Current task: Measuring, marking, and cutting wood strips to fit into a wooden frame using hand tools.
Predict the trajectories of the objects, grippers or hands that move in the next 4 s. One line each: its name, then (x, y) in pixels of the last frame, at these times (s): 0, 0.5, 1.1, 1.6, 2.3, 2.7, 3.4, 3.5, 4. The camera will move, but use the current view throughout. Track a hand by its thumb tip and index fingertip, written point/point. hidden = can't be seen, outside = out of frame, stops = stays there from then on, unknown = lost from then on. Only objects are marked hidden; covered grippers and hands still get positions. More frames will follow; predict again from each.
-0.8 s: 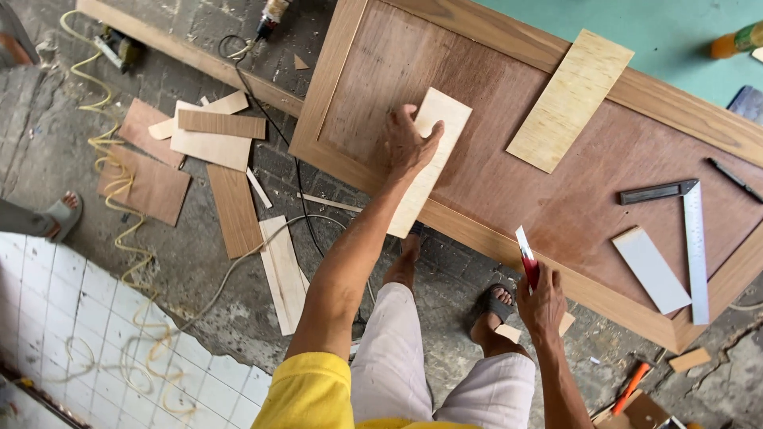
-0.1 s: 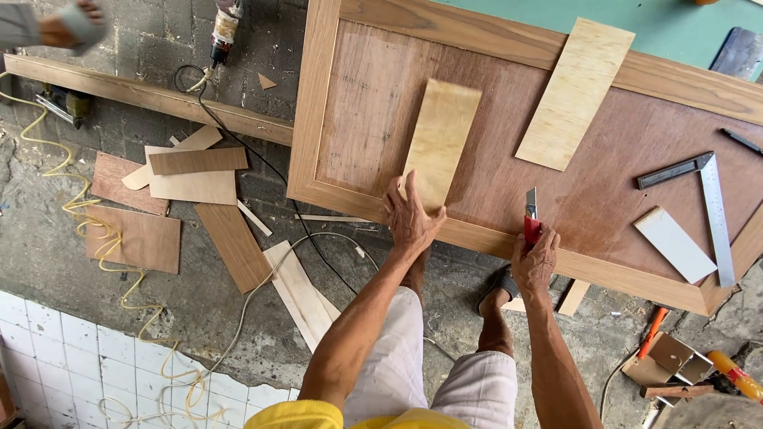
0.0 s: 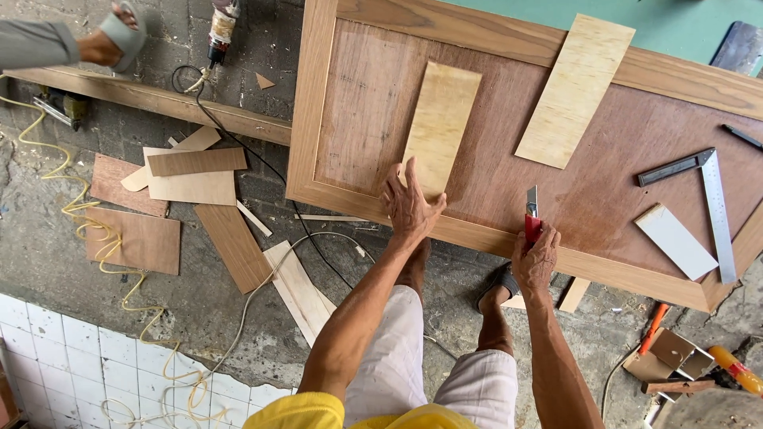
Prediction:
longer pale wood strip: (439, 131) (442, 134) (444, 135) (451, 141) stops
shorter pale wood strip: (575, 91) (575, 91) (575, 91) (579, 94) (613, 160) (611, 184) (606, 190) stops
red utility knife: (532, 223) (533, 222) (506, 204) (515, 204) stops
white rectangular block: (676, 242) (676, 242) (676, 242) (676, 242) (676, 242) (673, 235) (697, 238) stops
left hand: (442, 201)/(413, 159) (451, 196)/(420, 158) (437, 183)/(427, 160) (581, 149)/(557, 116) (638, 211)/(605, 165) (623, 233)/(596, 194) (592, 240)/(587, 210) (576, 244)/(576, 218) (553, 242)/(558, 224)
right hand: (524, 235)/(540, 220) (524, 235)/(542, 221) (506, 224)/(519, 205) (644, 233)/(667, 215) (747, 222)/outside (682, 252)/(721, 229) (596, 249)/(610, 239) (593, 247)/(611, 242) (590, 241)/(611, 243)

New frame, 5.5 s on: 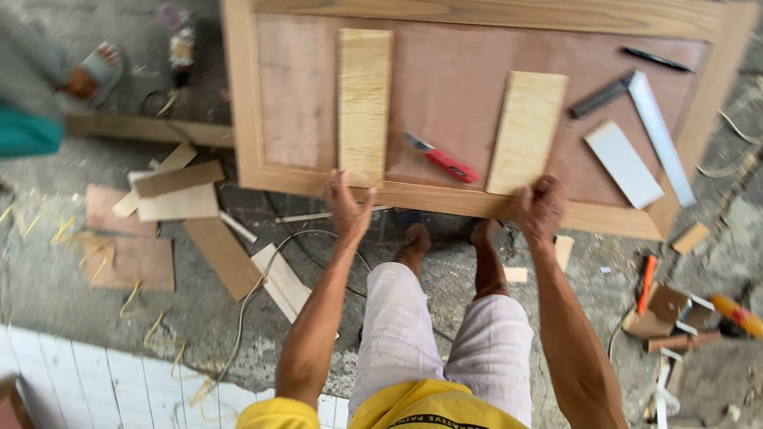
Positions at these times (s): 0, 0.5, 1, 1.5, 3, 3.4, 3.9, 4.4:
left hand: (371, 191)/(345, 172) (380, 188)/(342, 166) (379, 181)/(336, 162) (384, 177)/(340, 157) (374, 189)/(343, 170) (346, 300)/(336, 283) (344, 351)/(337, 358) (344, 323)/(339, 332)
right hand: (527, 189)/(540, 182) (529, 197)/(552, 190) (523, 304)/(543, 302) (506, 305)/(520, 300) (513, 324)/(527, 320) (528, 331)/(537, 332) (525, 339)/(526, 334) (523, 341)/(524, 336)

